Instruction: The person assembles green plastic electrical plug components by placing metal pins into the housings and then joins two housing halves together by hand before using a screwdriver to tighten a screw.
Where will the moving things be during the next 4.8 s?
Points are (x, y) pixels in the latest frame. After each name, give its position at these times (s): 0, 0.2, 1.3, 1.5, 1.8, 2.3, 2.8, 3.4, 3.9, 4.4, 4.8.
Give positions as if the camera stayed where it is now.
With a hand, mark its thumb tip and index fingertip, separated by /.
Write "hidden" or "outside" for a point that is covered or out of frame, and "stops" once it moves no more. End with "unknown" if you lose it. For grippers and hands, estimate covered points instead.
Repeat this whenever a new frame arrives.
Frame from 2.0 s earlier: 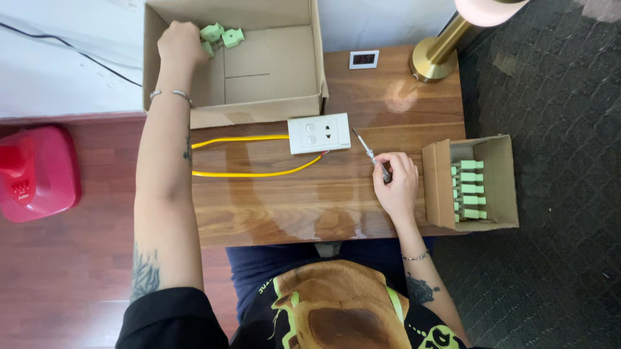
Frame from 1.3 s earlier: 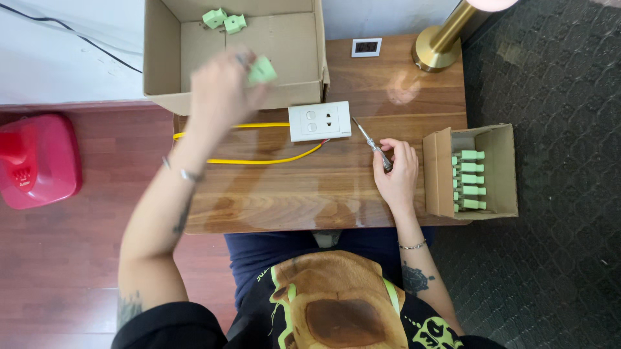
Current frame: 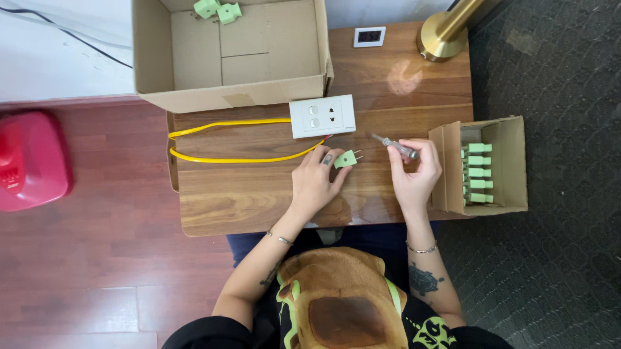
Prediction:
clear-handled tester screwdriver: (396, 146) (399, 149) (354, 150) (355, 150) (348, 157) (355, 158) (352, 155) (351, 157) (347, 156) (350, 156) (348, 150)
right hand: (389, 145)/(400, 146) (387, 144)/(399, 145) (338, 149)/(352, 144) (339, 149)/(350, 144) (338, 157)/(334, 148) (344, 163)/(352, 149) (354, 155)/(340, 150) (353, 156)/(340, 154) (339, 160)/(338, 152) (336, 163)/(347, 151) (352, 149)/(340, 147)

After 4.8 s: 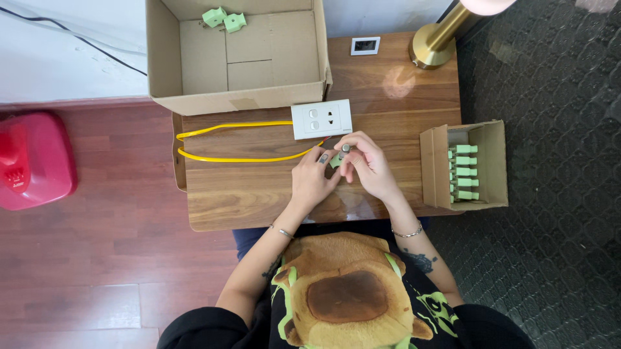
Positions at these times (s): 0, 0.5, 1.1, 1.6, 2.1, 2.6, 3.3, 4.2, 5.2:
clear-handled tester screwdriver: (344, 150) (347, 153) (344, 155) (347, 152) (345, 148) (349, 153) (345, 149) (351, 154) (362, 148)
right hand: (349, 149)/(337, 147) (340, 156)/(342, 149) (335, 160)/(339, 150) (336, 163)/(341, 144) (345, 150)/(332, 144) (334, 156)/(343, 147) (341, 157)/(337, 138) (335, 159)/(341, 149) (356, 148)/(356, 140)

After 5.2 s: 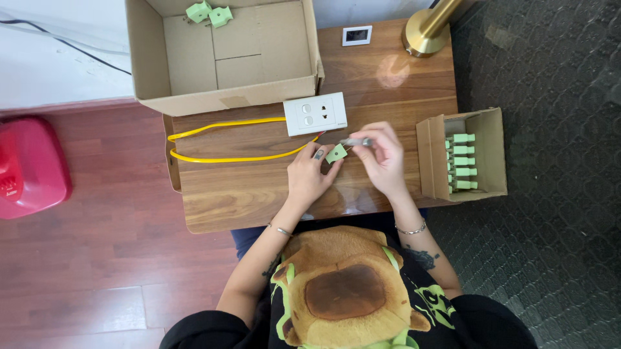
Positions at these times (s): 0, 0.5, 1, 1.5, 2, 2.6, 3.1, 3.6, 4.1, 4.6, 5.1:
clear-handled tester screwdriver: (358, 142) (380, 122) stops
green plug housing base: (336, 154) (337, 154) (337, 154) (337, 161) stops
green plug housing cover: (337, 153) (337, 153) (337, 153) (336, 160) (336, 166) (335, 166) (345, 149) (341, 149) (341, 151) (340, 150) (347, 140)
left hand: (339, 160)/(333, 149) (340, 162)/(334, 149) (340, 161)/(333, 148) (339, 169)/(336, 155) (334, 177)/(334, 156) stops
right hand: (352, 143)/(352, 135) (380, 135)/(382, 137) (370, 144)/(364, 142) (357, 151)/(352, 148) (340, 175)/(340, 157) (340, 174)/(338, 158) (348, 157)/(350, 140) (349, 151)/(344, 144) (351, 152)/(343, 145) (350, 151)/(342, 147) (355, 148)/(347, 142)

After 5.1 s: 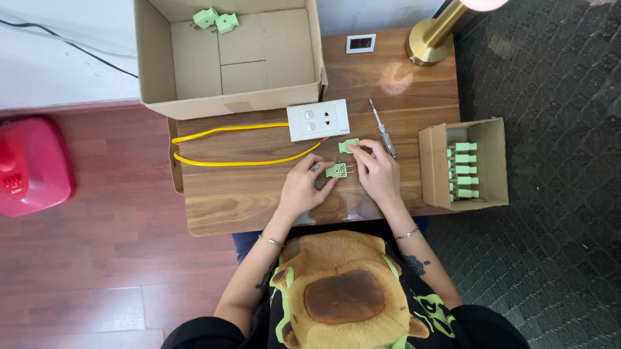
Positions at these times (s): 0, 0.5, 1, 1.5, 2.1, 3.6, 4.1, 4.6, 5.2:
right hand: (356, 154)/(348, 148) (352, 166)/(352, 164) stops

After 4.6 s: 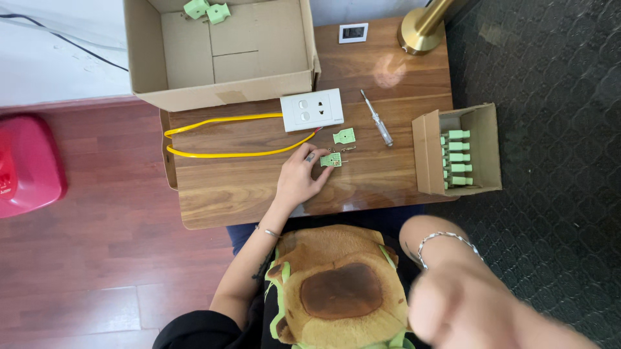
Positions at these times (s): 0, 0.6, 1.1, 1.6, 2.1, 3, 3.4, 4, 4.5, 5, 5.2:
left hand: (330, 169)/(329, 155) (330, 168)/(328, 154) (330, 168)/(328, 153) (329, 169)/(328, 154) (328, 169)/(328, 154) (314, 164)/(314, 163) (314, 165)/(313, 163) (315, 163)/(312, 166) (314, 163)/(316, 161) stops
right hand: (289, 148)/(282, 135) (347, 159)/(347, 156) (345, 161)/(346, 161) (352, 156)/(352, 156) (350, 153)/(350, 151) (337, 166)/(339, 152) (338, 166)/(338, 153) (337, 166)/(339, 153) (352, 153)/(352, 150) (347, 157)/(347, 159) (345, 161)/(343, 163)

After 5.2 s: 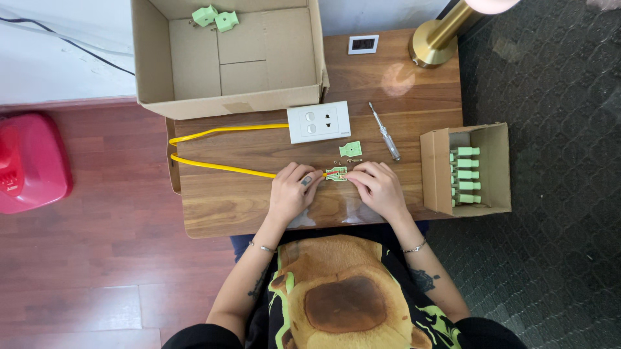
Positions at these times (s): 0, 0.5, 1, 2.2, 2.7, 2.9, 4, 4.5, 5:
green plug housing cover: (350, 149) (350, 149) (350, 149) (350, 149) (350, 149) (348, 150) (352, 150) (339, 173) (338, 173)
metal plug pin: (355, 161) (355, 161) (352, 162) (346, 170) (347, 170) (348, 170) (347, 171) hidden hidden
right hand: (350, 177)/(349, 178) (348, 177)/(347, 174) (357, 165)/(357, 166) (343, 176)/(345, 171) (351, 163)/(350, 159) (347, 159)/(347, 147) (352, 158)/(357, 143) (341, 182)/(342, 166) (339, 182)/(340, 167)

